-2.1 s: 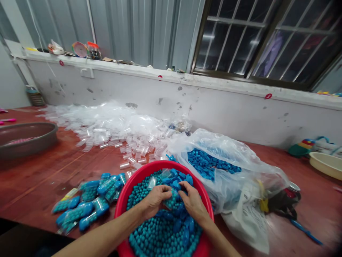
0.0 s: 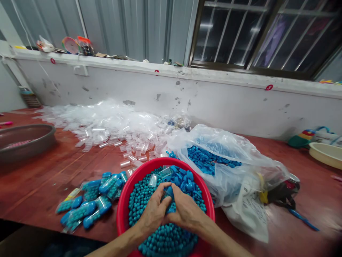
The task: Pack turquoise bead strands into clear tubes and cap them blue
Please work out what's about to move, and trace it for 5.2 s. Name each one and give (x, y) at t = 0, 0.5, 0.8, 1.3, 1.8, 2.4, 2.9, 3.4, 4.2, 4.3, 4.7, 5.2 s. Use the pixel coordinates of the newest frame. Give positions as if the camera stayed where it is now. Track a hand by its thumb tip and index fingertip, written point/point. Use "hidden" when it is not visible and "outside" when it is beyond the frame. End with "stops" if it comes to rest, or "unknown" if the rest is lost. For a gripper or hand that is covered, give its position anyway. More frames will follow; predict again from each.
clear tube of turquoise beads: (169, 196) (151, 185) (116, 184) hidden hidden hidden hidden hidden hidden hidden hidden hidden
clear tube for beads: hidden hidden hidden (155, 177) (156, 202) (158, 206) (165, 211) (168, 207) (175, 202) (174, 200) (171, 194) (170, 200)
blue plastic cap: hidden hidden hidden hidden hidden hidden hidden hidden hidden hidden (181, 196) (173, 193)
left hand: (170, 197)/(174, 186) (151, 187)/(154, 178) (120, 179)/(120, 172) (156, 179)/(155, 175) (153, 198)/(155, 188) (157, 210)/(164, 209) (169, 213)/(170, 210) unknown
right hand: (166, 217)/(168, 189) (168, 202)/(168, 187) (162, 214)/(164, 209) (171, 214)/(170, 215) (177, 210)/(171, 194) (177, 205)/(181, 198) (172, 207)/(174, 206) (187, 197)/(185, 191) (182, 218)/(179, 212) (184, 220)/(180, 216) (185, 201)/(176, 192) (177, 195)/(172, 187)

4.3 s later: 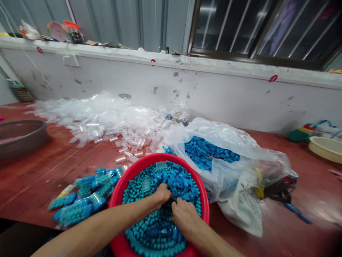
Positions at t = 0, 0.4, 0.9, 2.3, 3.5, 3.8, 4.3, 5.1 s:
clear tube for beads: (169, 196) (165, 191) (163, 197) (160, 206) (103, 183) hidden hidden hidden
clear tube for beads: (146, 185) (146, 185) (146, 185) (146, 185) (146, 185) (139, 188) (138, 192) (157, 189)
blue plastic cap: hidden (175, 193) (166, 190) (161, 200) hidden hidden hidden hidden
left hand: (177, 197)/(175, 193) (168, 193)/(168, 189) (166, 196)/(163, 195) (163, 203)/(164, 197) (120, 177)/(125, 174) (147, 183)/(144, 181) (143, 193)/(147, 188) (167, 191)/(166, 187)
right hand: (178, 216)/(174, 212) (179, 198)/(170, 189) (170, 192)/(166, 184) (168, 194)/(168, 191) (166, 203)/(164, 197) (159, 200)/(158, 195) (160, 195)/(158, 192) (176, 185)/(178, 184)

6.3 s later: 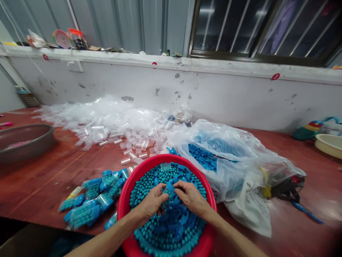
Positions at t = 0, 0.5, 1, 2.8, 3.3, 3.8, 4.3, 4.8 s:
clear tube for beads: (166, 168) (166, 168) (166, 168) (164, 167) (157, 176) (170, 189) (166, 190) (169, 182)
left hand: (171, 194)/(171, 191) (171, 191)/(170, 184) (171, 191)/(170, 186) (162, 163)/(159, 161) (153, 178)/(157, 173) (167, 188)/(168, 188) (167, 191)/(169, 189) (174, 182)/(174, 179)
right hand: (175, 189)/(170, 191) (173, 190)/(168, 193) (176, 188)/(172, 179) unknown

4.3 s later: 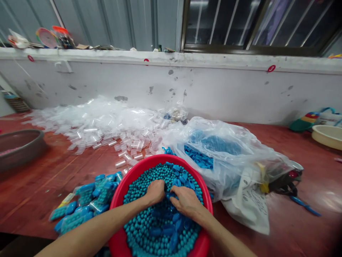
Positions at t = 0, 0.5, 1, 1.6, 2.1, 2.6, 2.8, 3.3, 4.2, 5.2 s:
clear tube for beads: (163, 191) (165, 184) (165, 189) (163, 193) (162, 196) (160, 199) (161, 199) (162, 183) (151, 206) (110, 202)
blue plastic cap: hidden (176, 180) (168, 181) (164, 186) (163, 188) (160, 192) (161, 193) hidden hidden hidden
blue plastic cap: hidden hidden hidden hidden hidden hidden (174, 186) (161, 174) hidden hidden
left hand: (163, 192)/(165, 190) (169, 183)/(170, 181) (171, 189)/(170, 185) (170, 193)/(170, 181) (166, 194)/(167, 182) (166, 194)/(166, 188) (164, 197)/(165, 187) (168, 176)/(169, 171) (155, 201)/(160, 196) (118, 215)/(128, 204)
right hand: (173, 197)/(172, 194) (179, 181)/(175, 178) (173, 181)/(168, 180) (170, 186)/(163, 184) (172, 194)/(163, 188) (172, 196)/(166, 186) (168, 193)/(167, 180) (154, 194)/(159, 167) (147, 228)/(149, 190) (161, 231)/(161, 230)

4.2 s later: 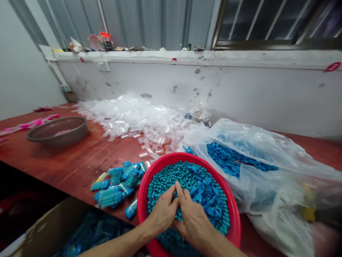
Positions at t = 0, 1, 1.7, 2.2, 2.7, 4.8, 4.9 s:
clear tube for beads: (176, 198) (135, 187) hidden hidden hidden hidden hidden
bunch of empty clear tubes: hidden hidden hidden hidden (156, 141) (170, 139) (173, 143)
left hand: (181, 195)/(185, 191) (141, 199)/(150, 192) (148, 191)/(142, 178) (147, 186)/(142, 176) (144, 164)/(143, 160) (169, 128)/(172, 131) (172, 131)/(173, 132)
right hand: (172, 217)/(174, 183) (182, 224)/(181, 223) (195, 229)/(191, 226) (175, 199)/(172, 196) (169, 162)/(165, 162) (176, 128)/(173, 130) (179, 133)/(176, 133)

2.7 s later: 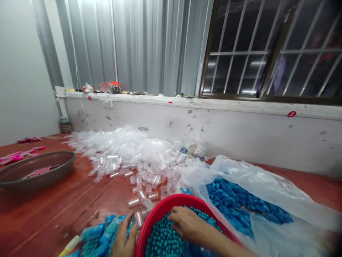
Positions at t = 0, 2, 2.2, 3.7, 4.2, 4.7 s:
bunch of empty clear tubes: (152, 187) (167, 179) (171, 186) (172, 246) (172, 246) hidden
bunch of empty clear tubes: hidden hidden hidden (165, 187) (176, 196) (183, 223)
left hand: (135, 221)/(135, 213) (166, 168)/(169, 171) (170, 173)/(171, 172) unknown
right hand: (167, 217)/(163, 217) (174, 168)/(170, 170) (178, 175)/(174, 174) (164, 179)/(165, 179) (179, 192)/(178, 181) (196, 216)/(193, 200)

